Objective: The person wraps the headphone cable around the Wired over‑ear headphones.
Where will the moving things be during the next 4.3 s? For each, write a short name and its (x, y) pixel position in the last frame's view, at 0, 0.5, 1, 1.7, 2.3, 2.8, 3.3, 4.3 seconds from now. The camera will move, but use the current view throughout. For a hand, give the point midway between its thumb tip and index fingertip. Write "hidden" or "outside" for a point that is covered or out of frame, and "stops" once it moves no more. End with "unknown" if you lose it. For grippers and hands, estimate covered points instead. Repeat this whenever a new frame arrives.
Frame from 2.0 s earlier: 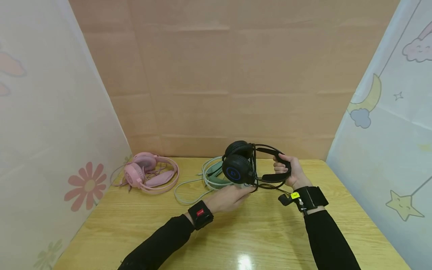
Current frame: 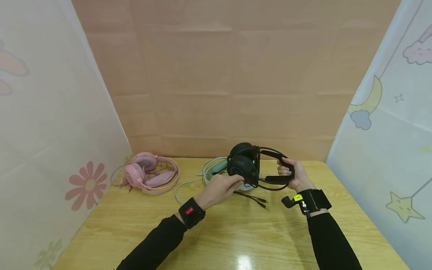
black over-ear headphones: (256, 166) (257, 166) (256, 168) (250, 175) (248, 179) (248, 180) stops
left hand: (247, 186) (236, 183) (238, 173) (248, 168) (250, 163) (248, 156) stops
right hand: (286, 160) (286, 161) (283, 162) (277, 164) (273, 166) stops

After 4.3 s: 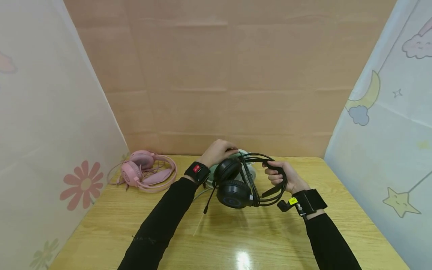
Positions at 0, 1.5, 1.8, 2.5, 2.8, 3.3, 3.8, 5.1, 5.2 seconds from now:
black over-ear headphones: (246, 181) (250, 175) (250, 170) (244, 161) (245, 158) (248, 159) (251, 162) (267, 164) (271, 162)
right hand: (271, 165) (275, 161) (276, 160) (272, 155) (273, 154) (276, 155) (279, 157) (294, 158) (298, 157)

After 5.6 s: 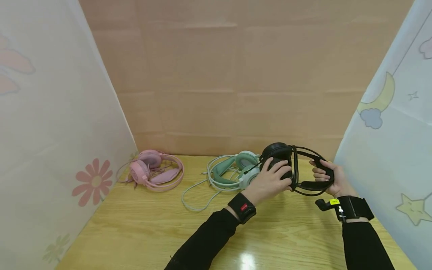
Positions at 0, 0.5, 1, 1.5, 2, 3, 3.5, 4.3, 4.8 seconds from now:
black over-ear headphones: (294, 169) (311, 167) (311, 177) (304, 179) (304, 178) (307, 172) stops
left hand: (294, 189) (310, 189) (308, 194) (302, 196) (306, 191) (303, 196) (304, 205) (276, 201) (243, 181)
right hand: (322, 161) (343, 162) (342, 170) (333, 173) (331, 174) unknown

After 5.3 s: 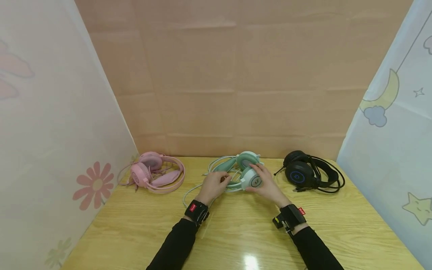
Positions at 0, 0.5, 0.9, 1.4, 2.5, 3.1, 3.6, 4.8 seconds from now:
mint green and white headphones: (236, 172) (236, 174) (233, 174) (230, 167) (226, 166) (228, 162) (230, 160) (220, 162)
left hand: (235, 180) (223, 173) (214, 168) (213, 165) (202, 172) (202, 169) (205, 168) (201, 163)
right hand: (253, 177) (250, 182) (249, 185) (247, 183) (248, 179) (253, 165) (233, 177) (248, 179)

